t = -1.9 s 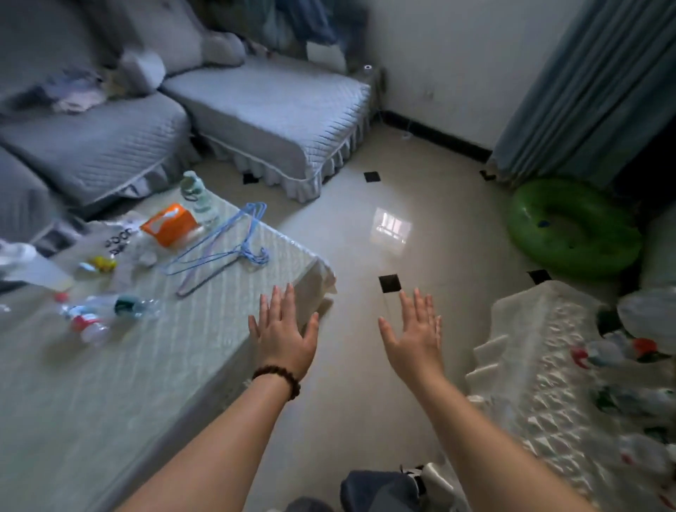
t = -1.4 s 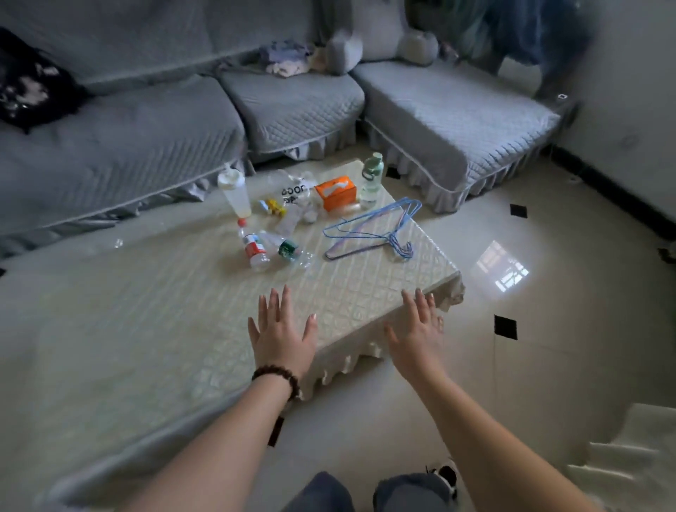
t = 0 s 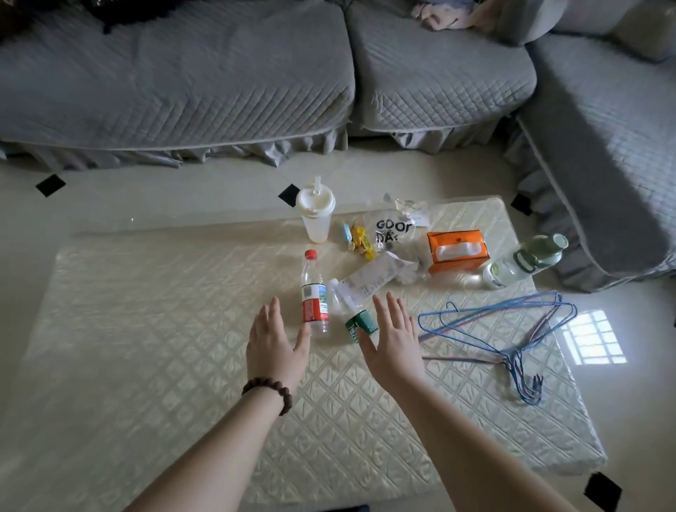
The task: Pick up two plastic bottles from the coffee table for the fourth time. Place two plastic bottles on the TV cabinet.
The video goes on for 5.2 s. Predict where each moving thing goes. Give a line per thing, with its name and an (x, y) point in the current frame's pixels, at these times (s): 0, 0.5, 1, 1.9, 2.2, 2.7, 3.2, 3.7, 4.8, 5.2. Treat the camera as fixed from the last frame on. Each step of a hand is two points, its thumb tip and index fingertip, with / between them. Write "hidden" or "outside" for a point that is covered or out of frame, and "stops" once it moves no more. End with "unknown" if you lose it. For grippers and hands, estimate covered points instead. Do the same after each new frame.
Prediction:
red-capped bottle with red label: (314, 297) (313, 293) (315, 299) (318, 315) (369, 374) outside outside hidden outside outside
white-and-green-capped bottle with green label: (357, 319) (345, 306) (362, 311) (399, 352) (475, 499) outside hidden hidden hidden hidden
left hand: (306, 321)/(272, 294) (322, 293)/(288, 280) (328, 286)/(305, 291) (338, 347)/(299, 315) (388, 444)/(354, 381) outside unknown
right hand: (359, 325)/(378, 290) (341, 313)/(360, 292) (348, 303)/(372, 290) (374, 354)/(422, 335) (444, 480)/(510, 477) outside unknown

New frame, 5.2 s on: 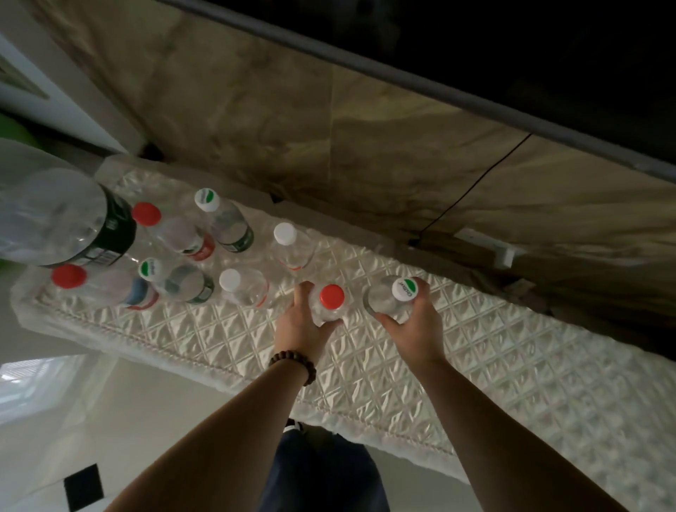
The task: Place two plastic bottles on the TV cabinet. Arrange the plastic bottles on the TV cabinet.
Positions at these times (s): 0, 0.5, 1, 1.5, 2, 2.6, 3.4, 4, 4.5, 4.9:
red-capped bottle with red and blue label: (111, 286) (111, 286) (111, 286) (111, 286) (111, 286) (100, 271) (104, 254) stops
red-capped bottle with red label: (177, 232) (177, 232) (177, 232) (177, 232) (177, 232) (140, 223) (110, 215) stops
white-and-green-capped bottle with green label: (180, 280) (180, 280) (180, 280) (180, 280) (180, 280) (180, 280) (180, 280) (180, 280) (145, 277) (136, 259)
white-and-green-capped bottle with green label: (225, 222) (225, 222) (225, 222) (225, 222) (225, 222) (225, 222) (225, 222) (225, 222) (194, 225) (149, 232)
left hand: (340, 317)/(314, 286) (344, 334)/(298, 287) (269, 339)/(194, 286) (2, 379)/outside (40, 303)/outside (80, 257)/(61, 242) (90, 241)/(50, 233) (170, 267)/(140, 245) (135, 269)/(108, 262) (125, 255)/(100, 240)
right hand: (372, 317)/(405, 280) (365, 326)/(411, 277) (354, 319)/(385, 251) (148, 303)/(167, 231) (101, 238)/(103, 186) (119, 210)/(116, 188) (95, 213)/(72, 183) (203, 223)/(186, 177) (175, 213)/(172, 195) (128, 223)/(121, 206)

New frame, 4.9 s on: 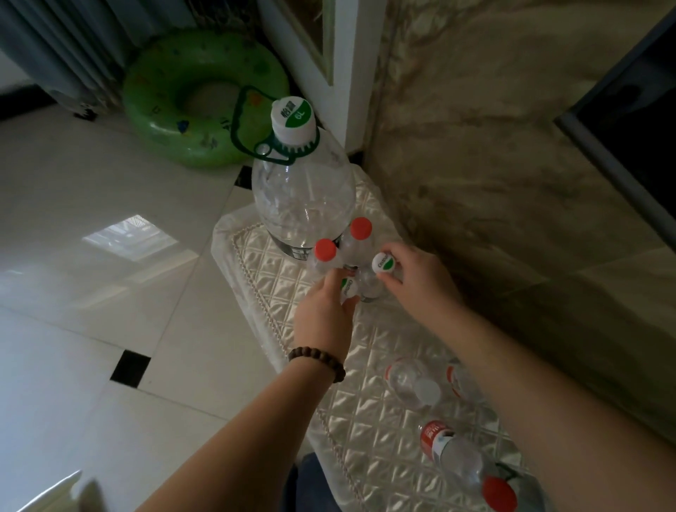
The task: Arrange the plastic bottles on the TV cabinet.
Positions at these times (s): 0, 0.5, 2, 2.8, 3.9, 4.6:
white-and-green-capped bottle with green label: (525, 490) (525, 490) (525, 490) (525, 490) (525, 490) (528, 508)
white-and-green-capped bottle with green label: (346, 289) (348, 295) (345, 304) stops
small clear bottle with white cap: (412, 383) (412, 383) (381, 382) (364, 340) stops
small clear bottle with white cap: (465, 381) (465, 381) (474, 377) (400, 319) (394, 315) (394, 315)
left hand: (357, 295)/(347, 269) (366, 300)/(343, 261) (407, 399)/(377, 362) (382, 353)/(353, 322) (437, 485)/(418, 416) (496, 497)/(478, 447)
right hand: (378, 271)/(380, 251) (381, 278)/(384, 242) (474, 383)/(482, 367) (397, 323)/(403, 301) (531, 435)/(547, 390) outside

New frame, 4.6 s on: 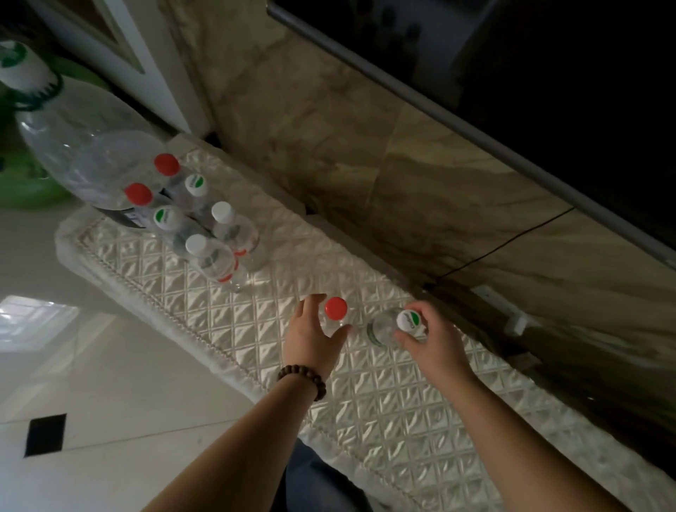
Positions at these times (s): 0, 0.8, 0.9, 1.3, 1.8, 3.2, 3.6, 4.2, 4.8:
red-capped bottle with red label: (333, 318) (238, 285) (241, 282) stops
white-and-green-capped bottle with green label: (391, 328) (269, 251) stops
left hand: (350, 323)/(327, 296) (258, 279)/(223, 272) (259, 276)/(224, 270) (241, 259)/(205, 259) (154, 199)/(122, 188) (172, 223)/(157, 210) (199, 243)/(181, 235) (207, 252)/(189, 237) (245, 269)/(225, 256)
right hand: (390, 331)/(400, 312) (259, 248)/(262, 227) (257, 252)/(259, 235) (251, 259)/(256, 220) (154, 167)/(157, 139) (189, 207)/(188, 191) (215, 226)/(212, 203) (216, 232)/(207, 217) (260, 256)/(252, 236)

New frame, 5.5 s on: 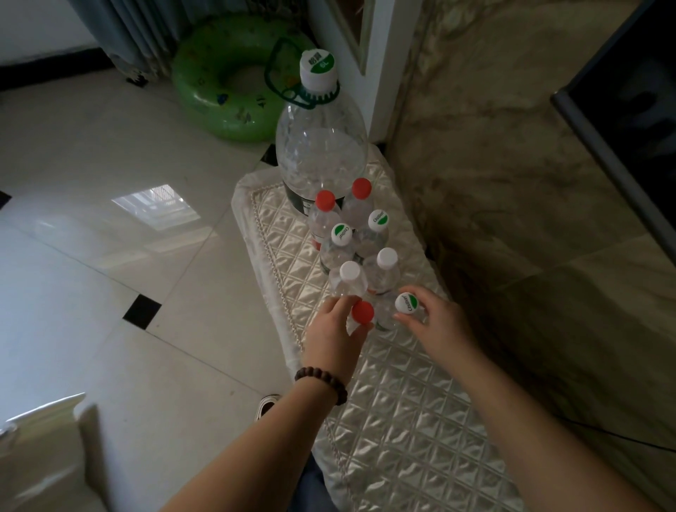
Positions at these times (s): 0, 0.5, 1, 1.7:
left hand: (371, 320)/(363, 300) (380, 327)/(346, 287) (337, 271)/(329, 273) (312, 219)/(321, 229)
right hand: (395, 314)/(396, 291) (389, 314)/(401, 277) (402, 255)/(381, 262) (368, 198)/(356, 215)

